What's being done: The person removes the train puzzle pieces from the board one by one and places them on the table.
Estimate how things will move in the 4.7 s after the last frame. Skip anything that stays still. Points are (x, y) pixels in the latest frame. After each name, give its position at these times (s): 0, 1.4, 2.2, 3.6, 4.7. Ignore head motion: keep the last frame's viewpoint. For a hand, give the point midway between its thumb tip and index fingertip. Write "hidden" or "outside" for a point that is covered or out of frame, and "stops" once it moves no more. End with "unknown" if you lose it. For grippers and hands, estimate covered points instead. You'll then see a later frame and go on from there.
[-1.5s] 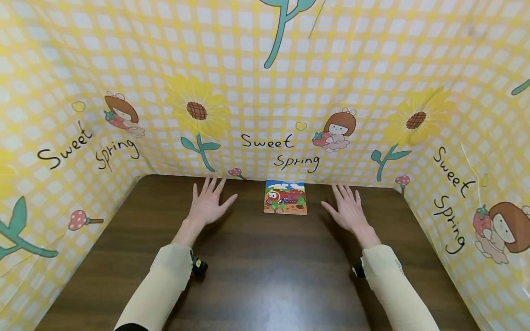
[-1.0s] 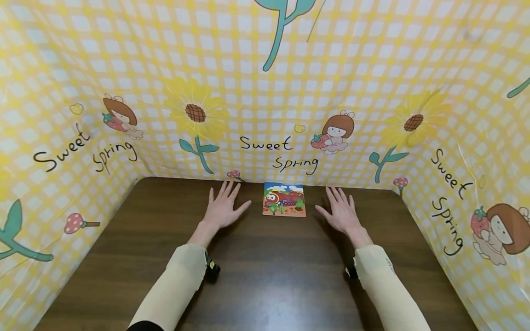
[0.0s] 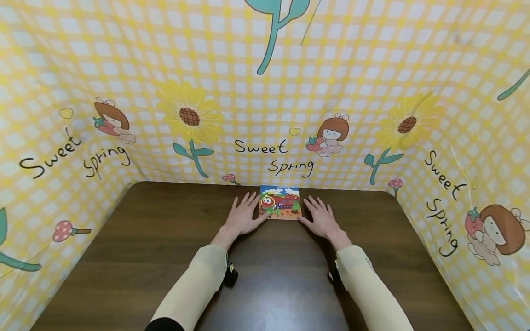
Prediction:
colorful train puzzle board: (280, 203) (274, 205) (264, 212) (253, 220) (246, 223)
right hand: (292, 207) (283, 212) (274, 217) (263, 224) (254, 230)

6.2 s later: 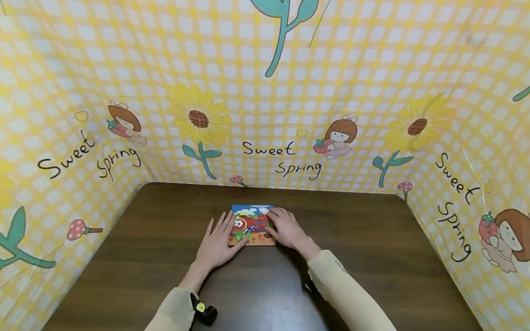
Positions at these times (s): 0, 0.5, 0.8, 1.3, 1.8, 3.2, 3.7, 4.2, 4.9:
red and white puzzle piece: (263, 216) (263, 216) (263, 216) (263, 216) (263, 216) (271, 206) stops

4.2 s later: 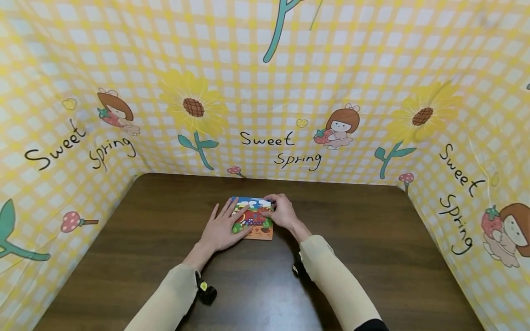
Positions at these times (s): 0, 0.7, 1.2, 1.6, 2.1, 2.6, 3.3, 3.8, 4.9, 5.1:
red and white puzzle piece: (265, 207) (264, 207) (264, 206) (268, 205) (284, 207) (297, 209) (314, 212) stops
right hand: (254, 206) (256, 204) (258, 203) (262, 203) (277, 204) (290, 206) (308, 209) (311, 211) (315, 207) (315, 202)

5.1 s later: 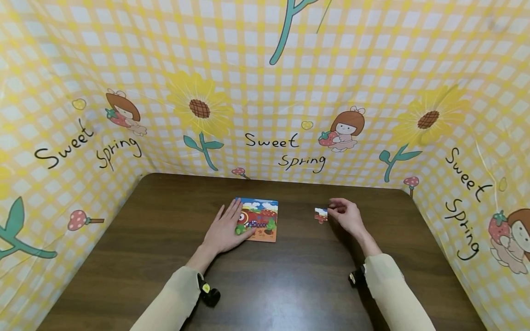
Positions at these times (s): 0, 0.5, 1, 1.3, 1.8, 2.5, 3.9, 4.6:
right hand: (319, 204) (299, 200) (277, 201) (266, 202) (257, 202) (252, 206) stops

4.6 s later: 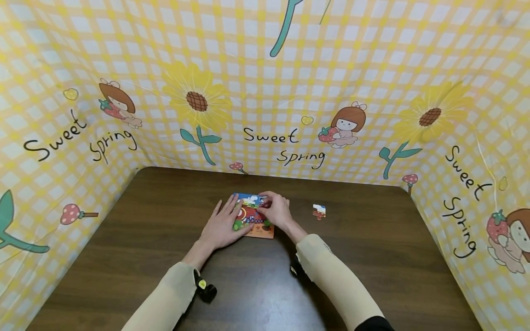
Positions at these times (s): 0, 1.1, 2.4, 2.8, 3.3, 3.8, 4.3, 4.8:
blue and white tabbed puzzle piece: (254, 200) (259, 198) (302, 204) stops
right hand: (248, 200) (255, 198) (297, 204) (296, 206) (298, 207) (297, 207) (296, 205) (285, 200)

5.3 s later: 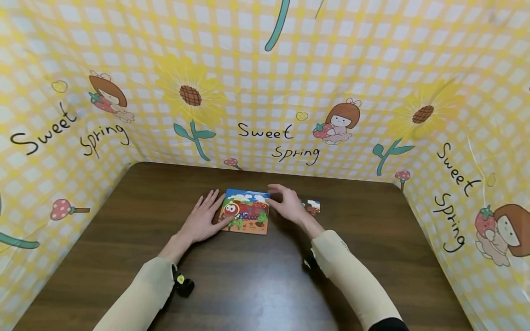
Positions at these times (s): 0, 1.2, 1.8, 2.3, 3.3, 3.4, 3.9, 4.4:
blue, white and green puzzle piece: (235, 200) (235, 200) (235, 198) (235, 199) (235, 195) (236, 194) (252, 192) (271, 193)
right hand: (258, 191) (233, 196) (230, 196) (229, 196) (230, 193) (232, 192) (247, 189) (266, 191)

